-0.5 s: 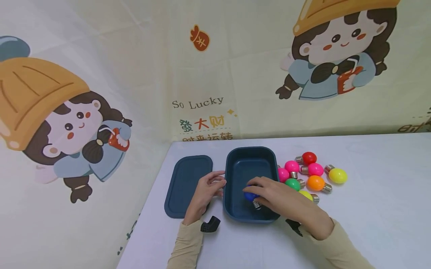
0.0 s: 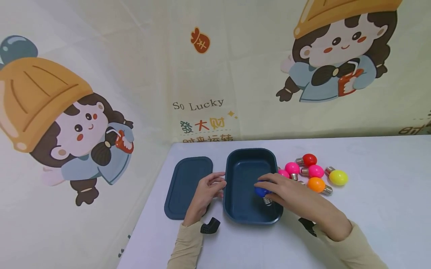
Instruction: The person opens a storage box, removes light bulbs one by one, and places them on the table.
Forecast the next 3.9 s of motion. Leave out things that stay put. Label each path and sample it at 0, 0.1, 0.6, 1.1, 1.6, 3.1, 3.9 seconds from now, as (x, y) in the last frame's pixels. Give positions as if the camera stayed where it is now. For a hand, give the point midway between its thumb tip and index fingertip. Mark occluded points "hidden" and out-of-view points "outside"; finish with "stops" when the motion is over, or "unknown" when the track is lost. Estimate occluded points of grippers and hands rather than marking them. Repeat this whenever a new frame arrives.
blue light bulb: (263, 193) (264, 192) (277, 188) (292, 188) (306, 189) (320, 196) (317, 194)
yellow light bulb: (306, 202) (306, 202) (306, 202) (306, 202) (306, 202) (308, 208) (315, 222)
right hand: (262, 197) (264, 196) (278, 192) (293, 194) (307, 196) (321, 204) (318, 200)

